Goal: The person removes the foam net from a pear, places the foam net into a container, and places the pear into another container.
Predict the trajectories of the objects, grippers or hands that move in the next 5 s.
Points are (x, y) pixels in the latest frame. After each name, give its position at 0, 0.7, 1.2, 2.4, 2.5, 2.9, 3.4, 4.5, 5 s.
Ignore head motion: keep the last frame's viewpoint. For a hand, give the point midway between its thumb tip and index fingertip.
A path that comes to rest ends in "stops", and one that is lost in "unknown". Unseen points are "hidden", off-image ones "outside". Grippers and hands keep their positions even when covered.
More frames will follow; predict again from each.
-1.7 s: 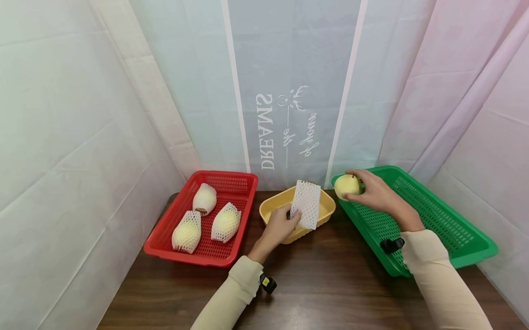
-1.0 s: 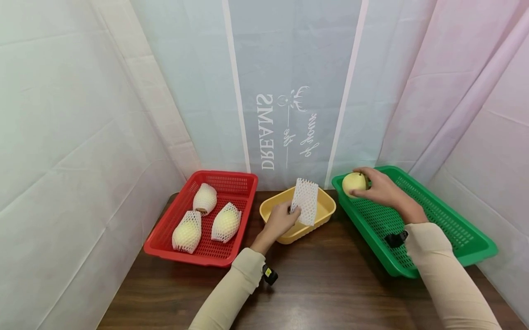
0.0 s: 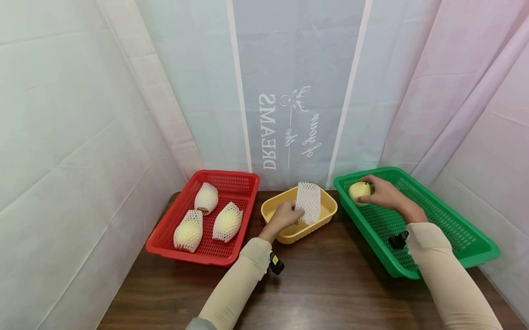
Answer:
yellow pear: (360, 192) (358, 195) (358, 197) (358, 201) (358, 201) (358, 201) (358, 201) (362, 203) (362, 203)
left hand: (307, 215) (305, 220) (304, 219) (305, 223) (305, 224) (305, 222) (301, 222) (299, 210) (293, 199)
right hand: (364, 190) (361, 194) (361, 196) (363, 200) (363, 201) (364, 201) (363, 199) (349, 190) (329, 200)

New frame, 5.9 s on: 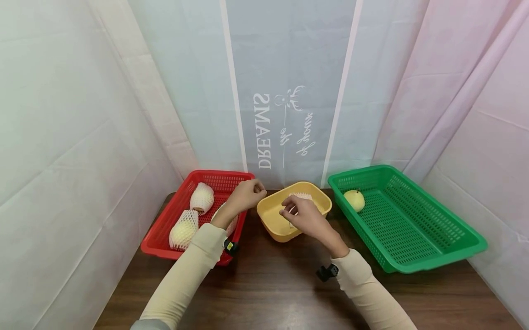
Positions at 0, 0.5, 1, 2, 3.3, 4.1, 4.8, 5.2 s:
yellow pear: (223, 221) (223, 221) (223, 221) (223, 221) (224, 220) (225, 219) (226, 212) (228, 206)
white foam net: (232, 225) (232, 225) (232, 225) (232, 225) (225, 222) (226, 225) (228, 218) (229, 213)
left hand: (269, 193) (255, 188) (244, 193) (238, 210) (234, 212) (234, 211) (236, 205) (237, 199)
right hand: (285, 212) (265, 217) (255, 216) (248, 218) stops

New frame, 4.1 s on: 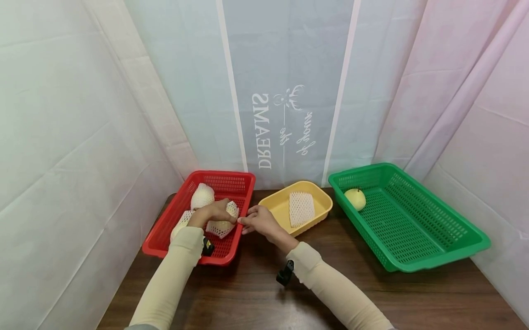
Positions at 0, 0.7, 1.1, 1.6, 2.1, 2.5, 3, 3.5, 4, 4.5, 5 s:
yellow pear: (224, 219) (225, 211) (227, 205) (231, 200) (240, 192) (246, 191) (253, 192) (264, 198) (275, 206) (281, 214) (287, 228)
white foam net: (222, 224) (224, 216) (226, 210) (230, 205) (240, 196) (246, 194) (253, 195) (264, 200) (275, 208) (280, 215) (287, 229)
left hand: (235, 211) (236, 205) (237, 199) (241, 195) (250, 192) (256, 190) (263, 191) (272, 198) (280, 206) (286, 213) (293, 229)
right hand: (243, 218) (244, 218) (245, 218) (250, 208) (250, 201) (255, 199) (264, 200) (276, 204) (286, 211) (296, 219) (300, 231)

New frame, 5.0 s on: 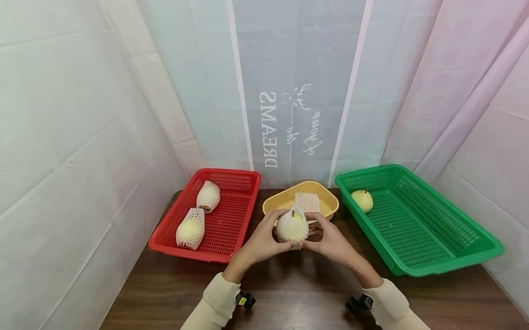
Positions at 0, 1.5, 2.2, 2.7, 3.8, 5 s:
yellow pear: (293, 228) (298, 253) (297, 257) stops
white foam net: (293, 229) (297, 254) (296, 257) stops
left hand: (298, 229) (303, 255) (301, 259) (302, 260) (301, 261) (295, 261)
right hand: (306, 231) (308, 257) (306, 258) (306, 244) (305, 254) (304, 261)

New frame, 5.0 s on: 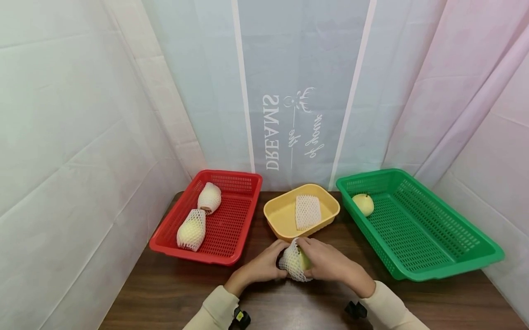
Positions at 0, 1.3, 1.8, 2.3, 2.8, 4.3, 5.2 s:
yellow pear: (300, 260) (303, 256) (303, 252) (303, 248) (306, 242) (329, 224) (339, 213)
white foam net: (294, 261) (293, 259) (292, 256) (290, 256) (291, 256) (289, 242) (293, 228)
left hand: (295, 264) (294, 260) (294, 259) (293, 259) (292, 258) (285, 245) (291, 235)
right hand: (304, 263) (306, 259) (305, 255) (304, 251) (307, 245) (331, 225) (341, 214)

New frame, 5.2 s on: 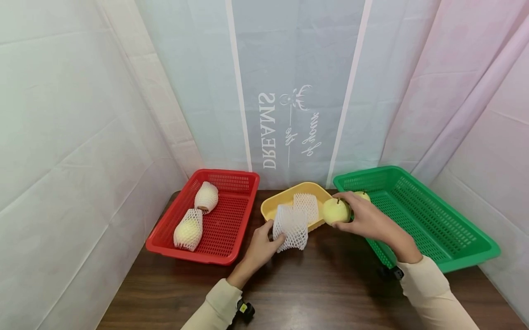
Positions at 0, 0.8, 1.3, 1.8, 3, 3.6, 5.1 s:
yellow pear: (336, 212) (343, 201) (348, 194) (358, 189) (381, 181) (383, 190) (383, 203)
white foam net: (290, 227) (293, 213) (294, 207) (293, 206) (291, 207) (292, 210) (292, 211)
left hand: (288, 233) (291, 219) (292, 211) (291, 208) (287, 207) (291, 211) (291, 228)
right hand: (338, 213) (346, 200) (350, 193) (361, 186) (387, 177) (391, 186) (390, 201)

